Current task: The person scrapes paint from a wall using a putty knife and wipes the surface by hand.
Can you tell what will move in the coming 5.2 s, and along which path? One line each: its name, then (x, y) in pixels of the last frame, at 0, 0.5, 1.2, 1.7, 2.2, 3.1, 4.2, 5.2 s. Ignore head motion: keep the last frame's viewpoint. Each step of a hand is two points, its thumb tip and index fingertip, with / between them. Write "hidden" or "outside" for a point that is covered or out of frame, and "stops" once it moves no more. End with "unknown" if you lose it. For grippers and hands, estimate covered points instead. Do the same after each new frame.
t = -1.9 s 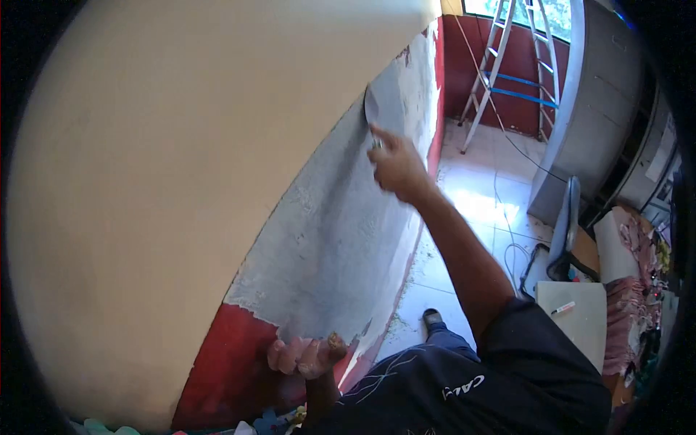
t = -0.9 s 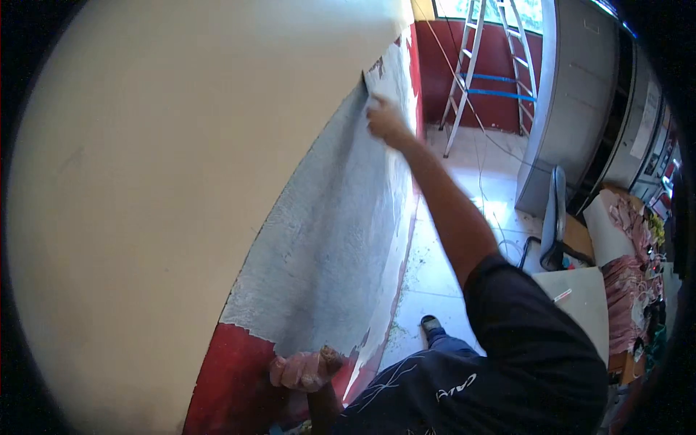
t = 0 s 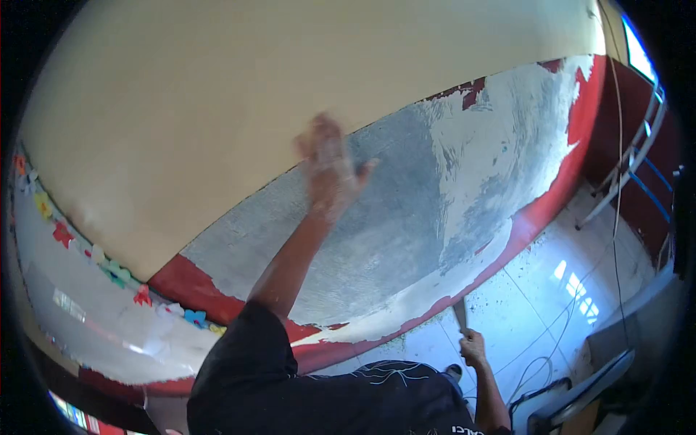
metal putty knife with wooden handle: (462, 321) (540, 315) (469, 304) (481, 252) (293, 202) (331, 176) (506, 297) (455, 164)
left hand: (372, 159)/(335, 119) (398, 172)/(379, 124) (386, 175)/(365, 133) (314, 230)/(274, 211) (219, 266)/(188, 261) (247, 245)/(216, 229) (476, 198)/(471, 156) (259, 238)/(223, 246)
right hand: (465, 340)/(461, 331) (536, 326)/(537, 323) (475, 312)/(477, 309) (485, 254)/(489, 252) (303, 210)/(311, 193) (333, 184)/(352, 174) (512, 303)/(511, 293) (467, 170)/(451, 146)

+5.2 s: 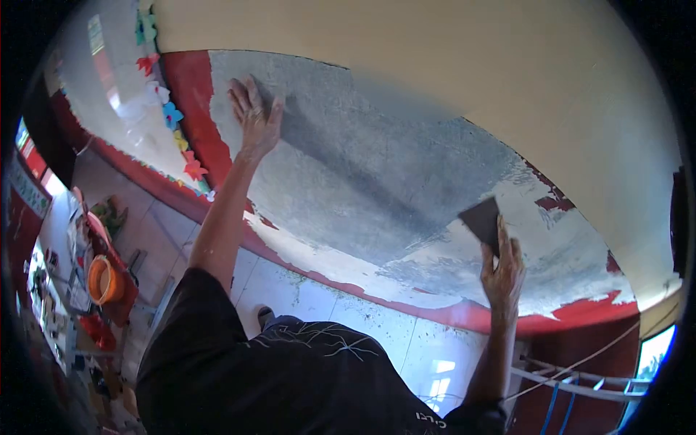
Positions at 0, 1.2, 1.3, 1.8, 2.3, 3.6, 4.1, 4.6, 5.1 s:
metal putty knife with wooden handle: (487, 231) (314, 284) (302, 281) (302, 287) (316, 290) (493, 249) (477, 244) (513, 285) (535, 299)
left hand: (283, 100)/(248, 78) (181, 266)/(179, 259) (181, 241)/(179, 227) (236, 101)/(208, 82) (278, 185)/(289, 147) (508, 234)/(505, 245) (492, 220)/(491, 244) (515, 247)/(519, 269) (533, 277)/(539, 287)
right hand: (489, 244)/(502, 216) (307, 294)/(321, 277) (299, 291)/(308, 279) (295, 291)/(303, 281) (313, 298)/(320, 290) (498, 250)/(500, 245) (461, 258)/(453, 254) (505, 310)/(500, 301) (530, 323)/(525, 315)

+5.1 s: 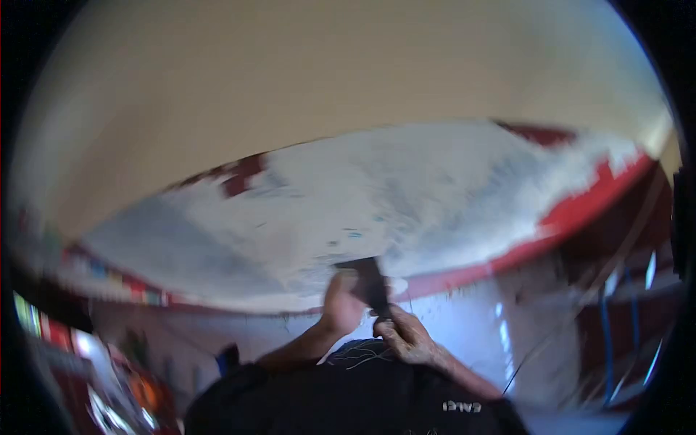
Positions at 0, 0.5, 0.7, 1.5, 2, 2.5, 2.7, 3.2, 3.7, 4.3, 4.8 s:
metal putty knife with wooden handle: (372, 290) (331, 216) (330, 198) (324, 206) (318, 210) (324, 207) (310, 203) (311, 199) (312, 210) (312, 211) (306, 210)
left hand: (335, 269)/(372, 270) (298, 201)/(326, 193) (289, 178)/(319, 175) (292, 180)/(322, 187) (285, 183)/(315, 189) (292, 185)/(321, 199) (273, 180)/(306, 189) (273, 183)/(308, 196) (280, 184)/(311, 196) (277, 184)/(309, 195) (269, 183)/(299, 192)
right hand: (380, 328)/(376, 315) (355, 264)/(347, 269) (357, 242)/(345, 234) (336, 262)/(347, 210) (328, 262)/(335, 220) (333, 264)/(346, 216) (326, 262)/(337, 210) (332, 266)/(342, 219) (319, 265)/(332, 214) (321, 268)/(336, 214) (317, 261)/(320, 221)

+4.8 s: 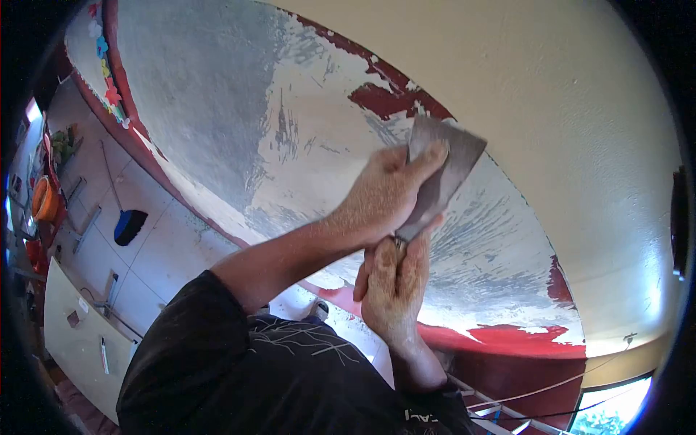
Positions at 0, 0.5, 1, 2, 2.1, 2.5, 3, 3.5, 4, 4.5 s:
metal putty knife with wooden handle: (432, 195) (432, 189) (427, 170) (432, 180) (434, 183) (431, 179) (426, 175) (360, 293) (339, 295) (342, 297)
left hand: (443, 144)/(444, 176) (441, 140)/(445, 173) (434, 124)/(435, 164) (444, 128)/(442, 170) (442, 137)/(442, 172) (443, 128)/(445, 163) (435, 123)/(437, 160) (321, 150)/(318, 103) (320, 113)/(241, 82) (345, 160)/(274, 138)
right hand: (386, 241)/(416, 209) (387, 237)/(413, 203) (383, 229)/(406, 196) (382, 237)/(425, 201) (385, 240)/(426, 204) (385, 229)/(400, 207) (379, 227)/(392, 208) (360, 314)/(363, 314) (348, 311)/(353, 307) (353, 308)/(357, 301)

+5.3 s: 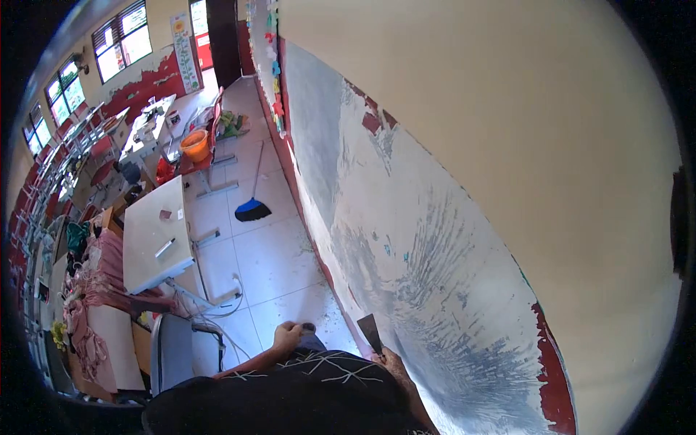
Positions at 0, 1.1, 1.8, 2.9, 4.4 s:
metal putty knife with wooden handle: (372, 337) (347, 251) (367, 189) (360, 182) (358, 177)
left hand: (302, 323)/(304, 327) (344, 228)/(356, 240) (370, 156)/(386, 172) (368, 150)/(376, 171) (367, 143)/(368, 169)
right hand: (372, 356)/(380, 357) (329, 271)/(333, 259) (341, 214)/(351, 208) (326, 196)/(361, 201) (324, 193)/(362, 198)

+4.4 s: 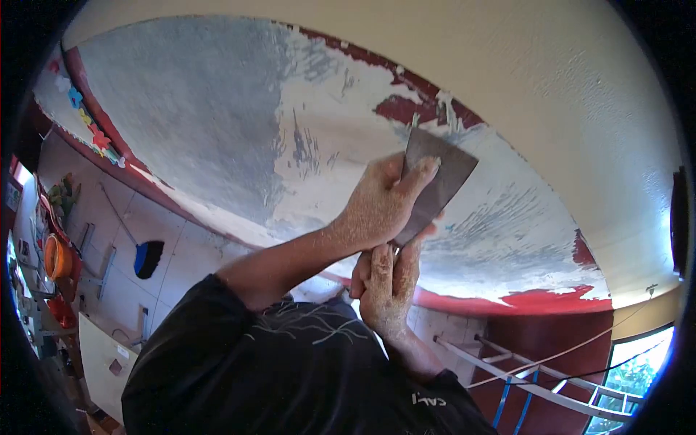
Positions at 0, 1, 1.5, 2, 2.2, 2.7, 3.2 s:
metal putty knife with wooden handle: (427, 203) (430, 184) (431, 199) (433, 198) stops
left hand: (434, 156)/(433, 185) (441, 135)/(440, 162) (440, 159)/(439, 181) (442, 153)/(438, 175) (442, 152)/(439, 179) (443, 156)/(442, 181) (449, 149)/(449, 177)
right hand: (384, 247)/(417, 215) (387, 230)/(414, 198) (388, 244)/(420, 218) (391, 243)/(425, 217) (391, 243)/(426, 215) (390, 247)/(426, 220) (393, 242)/(428, 214)

